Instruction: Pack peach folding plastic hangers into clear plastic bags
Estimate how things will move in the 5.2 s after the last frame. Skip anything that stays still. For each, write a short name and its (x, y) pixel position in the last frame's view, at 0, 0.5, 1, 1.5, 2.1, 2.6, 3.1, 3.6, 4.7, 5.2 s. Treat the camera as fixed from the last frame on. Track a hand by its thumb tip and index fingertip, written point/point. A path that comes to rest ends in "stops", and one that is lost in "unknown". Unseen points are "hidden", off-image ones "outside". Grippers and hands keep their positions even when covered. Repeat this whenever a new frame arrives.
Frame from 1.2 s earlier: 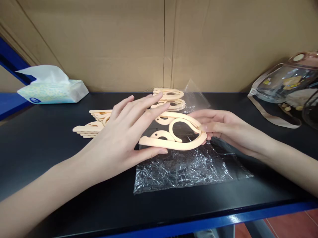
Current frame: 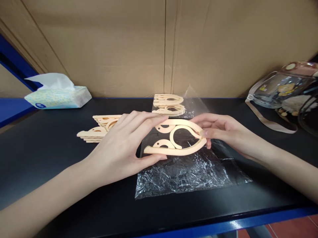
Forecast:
peach folding plastic hanger: (176, 138) (178, 140) (179, 138) (234, 115) (200, 137) (189, 139) (171, 137) stops
peach folding plastic hanger: (103, 126) (103, 126) (103, 126) (103, 126) (103, 126) (103, 126) (103, 126) (103, 126) (163, 140) (169, 141)
left hand: (166, 151)/(168, 120) (165, 152)/(174, 122) (172, 154)/(175, 121) (167, 151)/(167, 123) (172, 162)/(169, 129) (172, 166)/(170, 130) (173, 167)/(171, 131) (154, 154)/(158, 109) (163, 153)/(173, 119) (172, 163)/(171, 118)
right hand: (194, 133)/(188, 128) (189, 140)/(189, 134) (185, 162)/(176, 123) (232, 122)/(223, 93) (203, 149)/(195, 120) (207, 143)/(198, 122) (187, 138)/(185, 120) (200, 117)/(192, 110) (184, 131)/(181, 123) (185, 136)/(180, 119)

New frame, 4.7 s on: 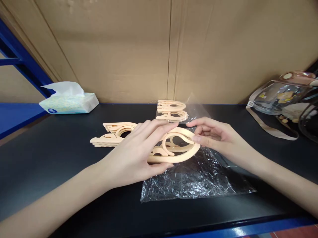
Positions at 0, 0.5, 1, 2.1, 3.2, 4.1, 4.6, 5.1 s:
peach folding plastic hanger: (171, 145) (177, 146) (181, 150) (233, 154) (200, 167) (180, 170) (179, 169) (178, 171)
left hand: (169, 157)/(179, 126) (177, 167)/(177, 125) (185, 170)/(181, 125) (164, 200)/(172, 144) (166, 201)/(175, 147) (169, 200)/(177, 146) (167, 195)/(171, 143) (151, 176)/(158, 121)
right hand: (189, 137)/(185, 129) (190, 141)/(184, 125) (185, 166)/(176, 131) (237, 161)/(223, 131) (220, 172)/(207, 141) (205, 172)/(191, 138) (207, 171)/(195, 148) (207, 117)/(197, 111)

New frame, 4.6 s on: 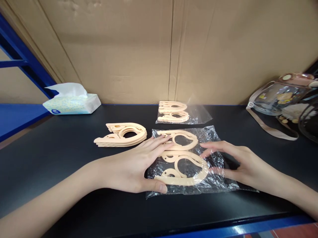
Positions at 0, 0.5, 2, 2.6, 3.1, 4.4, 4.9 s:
peach folding plastic hanger: (122, 133) (122, 133) (183, 145) (185, 144) (231, 124) (187, 141) (181, 141)
left hand: (171, 193)/(173, 143) (155, 175)/(160, 122) (177, 166)/(178, 125) (183, 162)/(178, 127) (181, 146)/(175, 127) (153, 132)/(160, 135) (158, 128)/(167, 128)
right hand: (209, 170)/(198, 148) (209, 118)/(199, 112) (195, 137)/(187, 123) (191, 168)/(181, 129) (230, 132)/(218, 108) (203, 150)/(194, 122) (193, 148)/(187, 125)

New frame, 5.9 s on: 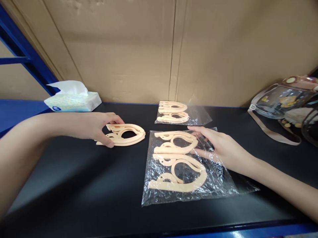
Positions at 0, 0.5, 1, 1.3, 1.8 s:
peach folding plastic hanger: (122, 134) (170, 133) (199, 157) (238, 135) (220, 165)
left hand: (113, 141)/(120, 127) (167, 149)/(163, 126) (193, 180)/(187, 141) (158, 203)/(175, 143) (151, 194)/(171, 143)
right hand: (191, 149)/(187, 129) (206, 136)/(199, 120) (198, 171)/(183, 135) (236, 144)/(220, 118) (226, 181)/(199, 143)

